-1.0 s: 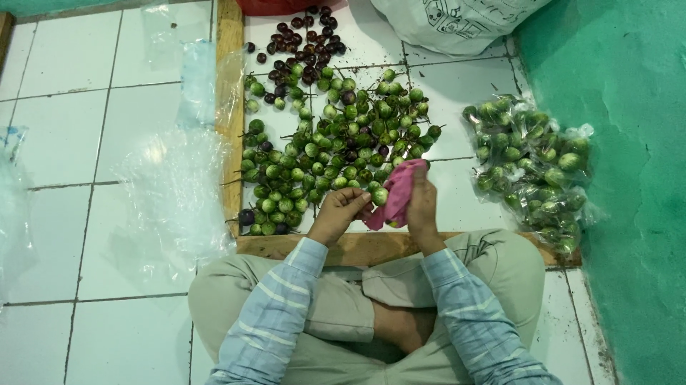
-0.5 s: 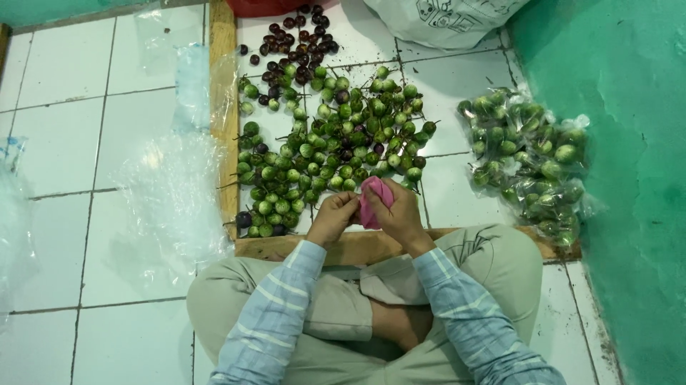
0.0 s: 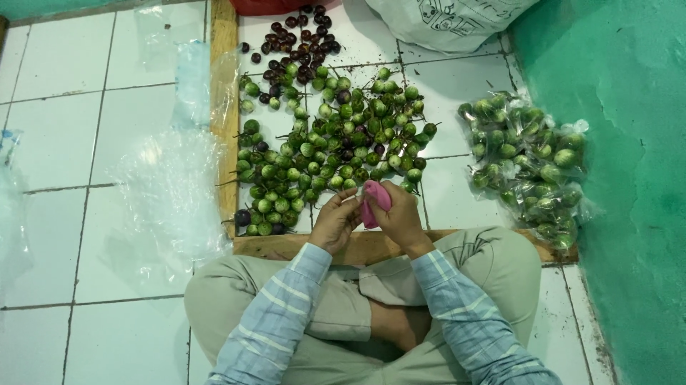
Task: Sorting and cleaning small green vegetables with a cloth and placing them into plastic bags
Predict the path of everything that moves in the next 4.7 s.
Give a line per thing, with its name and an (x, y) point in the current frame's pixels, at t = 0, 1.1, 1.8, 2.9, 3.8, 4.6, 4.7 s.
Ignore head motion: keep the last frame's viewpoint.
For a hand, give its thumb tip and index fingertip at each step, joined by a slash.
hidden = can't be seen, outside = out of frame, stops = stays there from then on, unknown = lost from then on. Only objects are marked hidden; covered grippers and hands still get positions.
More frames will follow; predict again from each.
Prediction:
pink cloth: (374, 201) (394, 189) (382, 198) (387, 194) (374, 205) stops
small round green eggplant: hidden (361, 205) hidden (349, 196) (356, 198) hidden hidden
left hand: (361, 200)/(356, 193) (357, 194)/(357, 193) (362, 202)/(351, 186) (353, 195)/(348, 190) (350, 195)/(356, 205) (363, 225)/(351, 183) (367, 227)/(355, 185)
right hand: (366, 194)/(372, 196) (392, 170)/(388, 176) (382, 177)/(375, 188) (393, 176)/(390, 181) (360, 206)/(364, 183) (355, 212)/(365, 204) (358, 209)/(365, 206)

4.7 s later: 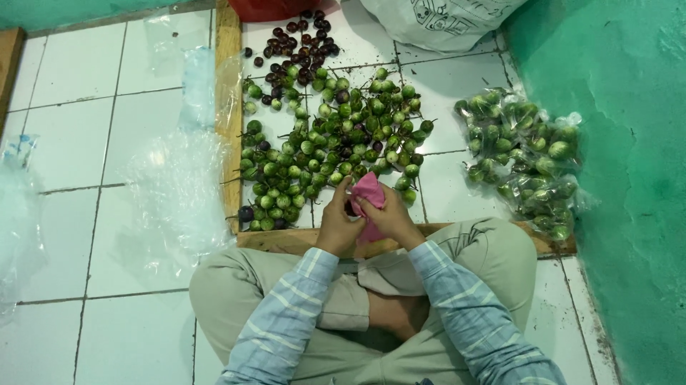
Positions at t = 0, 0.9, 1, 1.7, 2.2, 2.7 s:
pink cloth: (369, 201) (426, 177) (427, 176) (422, 178) (415, 177) (396, 175)
left hand: (363, 219)/(351, 179) (356, 242)/(346, 237) (356, 241)/(346, 237) (349, 200)/(339, 193) (351, 188)/(344, 178) (381, 187)/(372, 163)
right hand: (354, 202)/(361, 200) (434, 157)/(436, 159) (431, 156)/(435, 160) (427, 158)/(431, 164) (426, 155)/(419, 163) (389, 169)/(386, 166)

